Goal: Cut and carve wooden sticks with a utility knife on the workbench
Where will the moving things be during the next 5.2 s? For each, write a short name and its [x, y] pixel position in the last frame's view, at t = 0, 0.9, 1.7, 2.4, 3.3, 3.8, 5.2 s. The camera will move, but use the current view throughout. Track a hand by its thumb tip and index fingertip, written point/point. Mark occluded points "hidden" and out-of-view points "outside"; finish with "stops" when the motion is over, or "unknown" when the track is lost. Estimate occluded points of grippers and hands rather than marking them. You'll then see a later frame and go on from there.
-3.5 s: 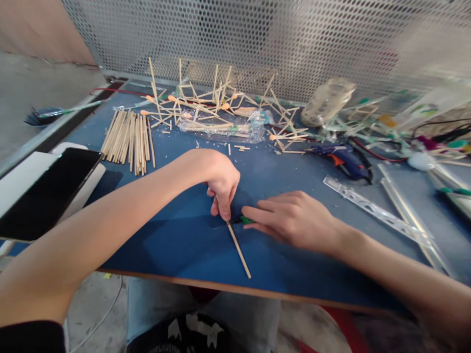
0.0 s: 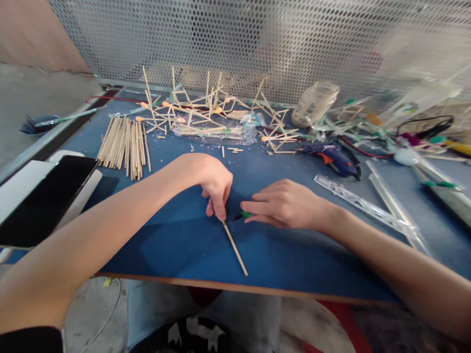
green utility knife: [247, 215] [250, 211] [250, 212] [240, 223] [255, 211] [252, 214] [246, 220]
right hand: [248, 224]/[246, 214] [248, 224]/[246, 214] [250, 225]/[247, 214] [247, 223]/[245, 214] [258, 216]/[253, 207] [251, 223]/[248, 214] [247, 227]/[247, 218]

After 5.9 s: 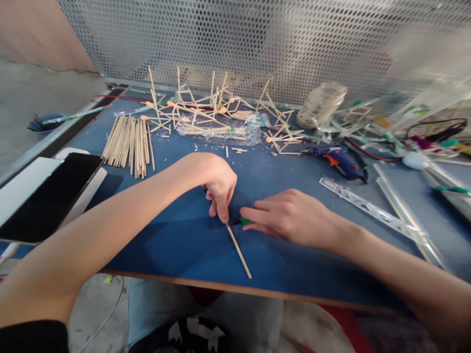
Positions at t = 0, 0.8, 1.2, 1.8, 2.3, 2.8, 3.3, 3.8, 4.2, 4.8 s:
green utility knife: [246, 222] [248, 220] [254, 213] [250, 217] [252, 216] [252, 216] [242, 225] [251, 220] stops

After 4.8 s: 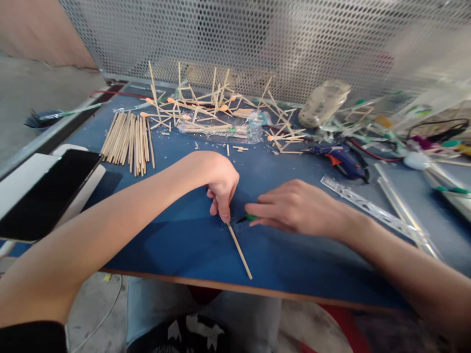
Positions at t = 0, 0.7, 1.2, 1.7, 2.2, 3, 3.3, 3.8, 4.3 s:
green utility knife: [252, 218] [253, 219] [255, 218] [258, 214] [312, 168] outside stops
thin wooden stick: [240, 251] [240, 252] [241, 251] [241, 251] [241, 252] [246, 131] [240, 143] [238, 146] [243, 141]
left hand: [228, 225]/[216, 217] [230, 226]/[216, 216] [230, 225]/[216, 216] [230, 225]/[215, 214] [230, 227]/[216, 216] [237, 139]/[232, 135] [233, 147]/[231, 144] [234, 153]/[232, 149] [233, 148]/[234, 143]
right hand: [255, 222]/[253, 214] [256, 223]/[255, 215] [256, 223]/[256, 215] [256, 225]/[257, 215] [282, 180]/[282, 172] [257, 142]/[252, 146] [248, 148]/[244, 150] [245, 152]/[240, 154] [252, 149]/[244, 152]

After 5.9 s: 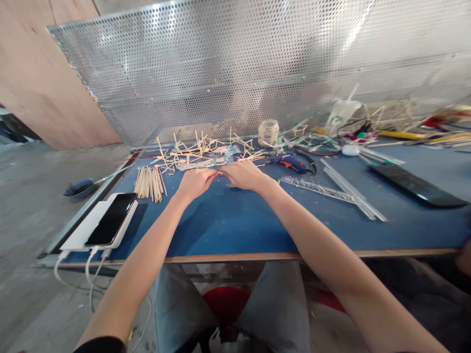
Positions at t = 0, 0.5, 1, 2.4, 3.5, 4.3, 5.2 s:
green utility knife: [277, 181] [277, 181] [277, 181] [277, 181] [234, 197] [234, 201] [230, 205]
thin wooden stick: [219, 172] [220, 171] [219, 169] [231, 187] [232, 229] stops
left hand: [216, 176]/[217, 176] [216, 175]/[219, 174] [213, 174]/[217, 171] [215, 185]/[216, 188] [219, 214]/[218, 215] stops
right hand: [225, 175]/[224, 176] [223, 172]/[224, 175] [222, 170]/[221, 174] [242, 167]/[246, 170] [236, 208]/[243, 203] [237, 210]/[246, 206] [234, 212]/[243, 206]

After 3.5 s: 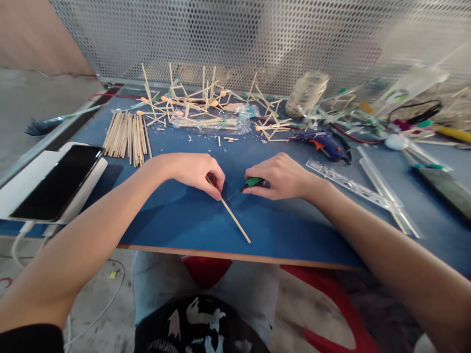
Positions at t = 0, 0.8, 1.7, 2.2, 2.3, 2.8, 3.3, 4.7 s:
green utility knife: [255, 181] [254, 186] [247, 192] [249, 189] [244, 193] [248, 190] [251, 189] [245, 196]
right hand: [245, 192]/[253, 186] [245, 195]/[255, 190] [241, 197]/[253, 189] [239, 198]/[251, 190] [238, 200]/[249, 190] [238, 199]/[250, 191] [240, 200]/[253, 191] [243, 200]/[243, 197]

